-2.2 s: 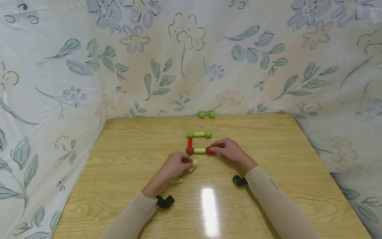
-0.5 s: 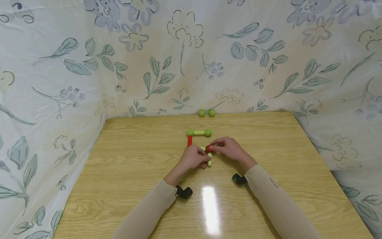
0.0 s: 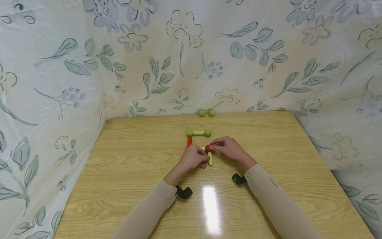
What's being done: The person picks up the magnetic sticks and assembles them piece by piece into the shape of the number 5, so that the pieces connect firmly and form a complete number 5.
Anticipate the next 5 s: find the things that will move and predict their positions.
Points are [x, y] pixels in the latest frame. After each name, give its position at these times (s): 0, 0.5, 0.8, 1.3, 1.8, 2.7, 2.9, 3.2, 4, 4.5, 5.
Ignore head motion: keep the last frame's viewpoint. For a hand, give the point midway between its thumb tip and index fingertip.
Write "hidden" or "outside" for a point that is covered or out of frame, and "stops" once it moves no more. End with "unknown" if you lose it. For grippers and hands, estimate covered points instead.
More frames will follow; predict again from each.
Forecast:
left hand: [210, 159] [209, 157] [203, 149] [195, 129] [195, 116] [200, 109] [201, 109] [203, 110] [203, 112] [202, 113] [200, 113]

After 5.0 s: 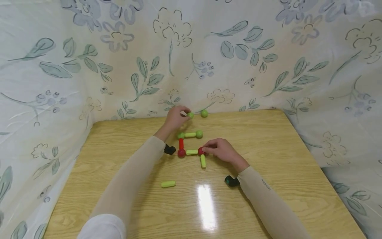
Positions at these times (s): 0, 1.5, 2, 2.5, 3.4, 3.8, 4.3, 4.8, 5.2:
green magnetic ball: [190, 116] [187, 139] [193, 154] [195, 168] [203, 176] [205, 175] stops
left hand: [192, 114] [188, 140] [192, 155] [196, 167] [204, 175] stops

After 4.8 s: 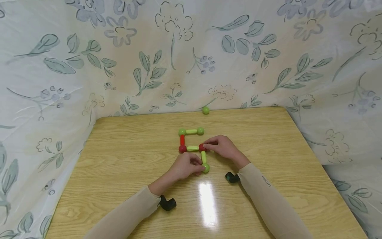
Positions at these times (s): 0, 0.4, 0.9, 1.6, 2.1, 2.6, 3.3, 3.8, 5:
yellow-green magnetic stick: [169, 178] [169, 178] [169, 178] [169, 178] [169, 178] [169, 178] [177, 173] [184, 170] [193, 168]
left hand: [205, 168] [205, 168] [204, 168] [183, 161] [173, 175] [172, 179] [180, 174] [187, 171] [196, 169]
right hand: [204, 146] [204, 146] [206, 144] [209, 161] [207, 169] stops

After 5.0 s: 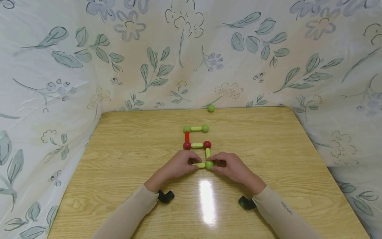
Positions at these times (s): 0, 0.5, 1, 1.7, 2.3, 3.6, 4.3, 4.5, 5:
left hand: [201, 166] [202, 166] [200, 161] [200, 136] [204, 121] [209, 106] stops

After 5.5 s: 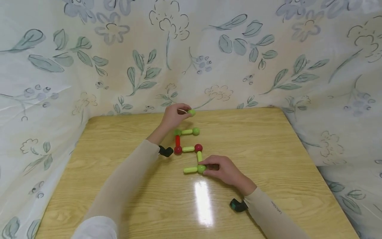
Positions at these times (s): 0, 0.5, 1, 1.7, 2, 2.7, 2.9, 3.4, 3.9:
green magnetic ball: [192, 112] [177, 127] [171, 143] [173, 158] [174, 161] [177, 167] stops
left hand: [193, 112] [179, 126] [172, 142] [174, 156] [176, 159] [178, 166] [179, 167] [179, 166] [178, 156]

